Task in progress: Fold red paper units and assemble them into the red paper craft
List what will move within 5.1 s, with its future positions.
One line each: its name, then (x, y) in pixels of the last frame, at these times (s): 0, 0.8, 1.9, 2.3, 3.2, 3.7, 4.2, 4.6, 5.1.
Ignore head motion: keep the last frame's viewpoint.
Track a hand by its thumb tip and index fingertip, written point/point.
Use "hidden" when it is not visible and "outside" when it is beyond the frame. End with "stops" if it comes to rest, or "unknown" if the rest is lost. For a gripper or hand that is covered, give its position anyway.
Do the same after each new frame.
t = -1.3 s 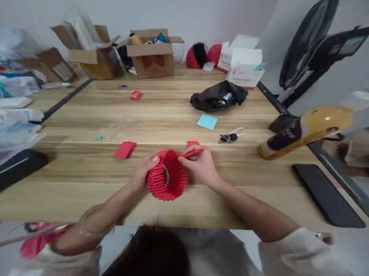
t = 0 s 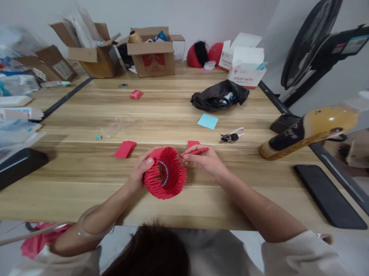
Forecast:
red modular paper craft with blue stripe: (165, 173) (167, 174) (168, 176) (171, 176) (170, 177) (171, 178) (168, 166) (167, 169) (172, 173)
nested strip of folded red paper units: (196, 152) (195, 153) (190, 157) (191, 154) (193, 154) (193, 159) (204, 150) (201, 157) (201, 156)
left hand: (154, 159)/(165, 151) (157, 162)/(168, 150) (163, 165)/(170, 154) (163, 173)/(171, 154) (163, 179)/(169, 154) (164, 181)/(171, 155) (150, 157)/(160, 153) (155, 148)/(163, 152) (167, 154)/(170, 151)
right hand: (183, 157)/(186, 155) (180, 158)/(184, 156) (178, 164)/(181, 160) (180, 160)/(180, 156) (181, 158)/(182, 155) (182, 160)/(183, 157) (191, 147)/(195, 146) (188, 150)/(189, 153) (189, 150)/(190, 152)

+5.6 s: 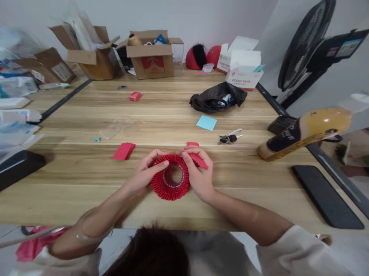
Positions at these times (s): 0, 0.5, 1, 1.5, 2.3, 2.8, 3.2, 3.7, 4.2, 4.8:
red modular paper craft with blue stripe: (171, 176) (178, 177) (175, 181) (174, 182) (174, 182) (177, 179) (174, 181) (177, 190) (178, 188) (178, 185)
nested strip of folded red paper units: (198, 160) (202, 150) (195, 157) (194, 160) (195, 160) (199, 156) (197, 157) (191, 171) (192, 167) (192, 168)
left hand: (170, 160)/(168, 158) (166, 159)/(168, 158) (168, 158)/(174, 160) (169, 158)/(177, 163) (168, 156)/(180, 161) unknown
right hand: (185, 153)/(186, 155) (188, 145)/(189, 147) (180, 156)/(178, 159) (179, 157)/(178, 160) (179, 157)/(177, 160) (185, 152)/(184, 156) (178, 160)/(175, 158) (174, 169)/(170, 173) (177, 166)/(174, 170) (177, 165)/(177, 169)

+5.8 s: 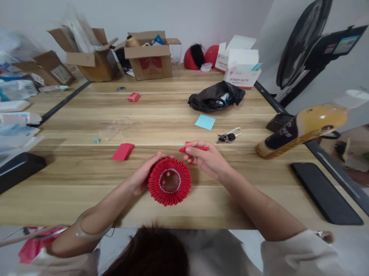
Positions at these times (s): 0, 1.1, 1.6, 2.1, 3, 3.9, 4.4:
nested strip of folded red paper units: (194, 150) (189, 149) (186, 149) (182, 153) (182, 154) (190, 151) (184, 164)
right hand: (185, 151)/(186, 149) (179, 156)/(179, 151) (177, 157)/(177, 152) (176, 162)/(174, 158) (177, 160)/(174, 159) (181, 155)/(180, 151) (179, 162)/(176, 162)

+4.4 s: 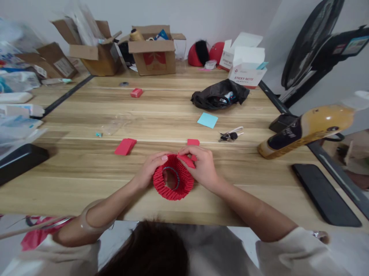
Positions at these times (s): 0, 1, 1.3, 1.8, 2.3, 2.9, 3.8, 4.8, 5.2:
nested strip of folded red paper units: (186, 161) (195, 147) (194, 145) (192, 144) (189, 146) (187, 148) (186, 152) (189, 149) (194, 151)
right hand: (181, 158)/(178, 159) (185, 155)/(186, 148) (185, 154)/(187, 151) (184, 150)/(185, 148) (181, 153)/(181, 150) (180, 155)/(181, 153) (180, 159)/(177, 155) (183, 152)/(180, 149) (198, 153)/(186, 152)

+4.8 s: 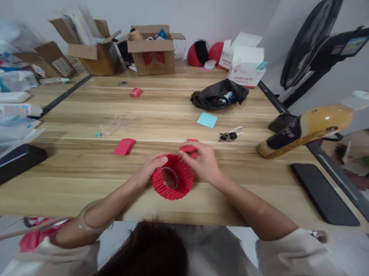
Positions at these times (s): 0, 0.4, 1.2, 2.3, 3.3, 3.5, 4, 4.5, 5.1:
red modular paper craft with blue stripe: (172, 177) (170, 176) (172, 174) (174, 164) (172, 163) (171, 164) (171, 164) (173, 160) (173, 166)
nested strip of folded red paper units: (188, 149) (193, 151) hidden (200, 150) stops
left hand: (168, 159)/(177, 157) (165, 159)/(175, 155) (165, 172)/(173, 150) (167, 160)/(171, 150) (163, 156)/(166, 148) (165, 158)/(170, 150) (162, 160)/(170, 153) (168, 181)/(163, 144) (170, 187)/(169, 147)
right hand: (183, 152)/(179, 149) (197, 153)/(186, 152) (175, 161)/(173, 150) (180, 155)/(172, 146) (176, 159)/(178, 134) (179, 157)/(170, 143) (175, 159)/(168, 145) (180, 185)/(176, 143) (177, 192)/(168, 150)

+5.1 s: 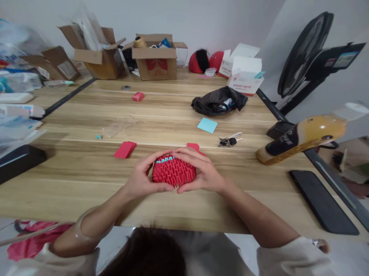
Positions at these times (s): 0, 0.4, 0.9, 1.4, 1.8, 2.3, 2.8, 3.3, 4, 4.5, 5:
red modular paper craft with blue stripe: (174, 170) (163, 150) (172, 153) (170, 157) (172, 154) (173, 152) (169, 156) (169, 154) (171, 154) (170, 156) (168, 156)
left hand: (171, 192)/(170, 152) (168, 172)/(148, 152) (169, 168)/(163, 161) (165, 161)/(170, 153) (167, 165)/(171, 156) (168, 169)/(171, 162) (164, 163)/(168, 159) (164, 163)/(170, 156) (165, 165)/(170, 159) (164, 164)/(169, 162) (161, 162)/(166, 158)
right hand: (178, 197)/(170, 155) (192, 155)/(192, 147) (177, 164)/(178, 162) (177, 163)/(176, 163) (180, 161)/(179, 163) (181, 161)/(179, 161) (176, 164)/(175, 167) (177, 163)/(177, 166) (180, 161)/(178, 161) (176, 165)/(173, 164) (173, 169)/(173, 169)

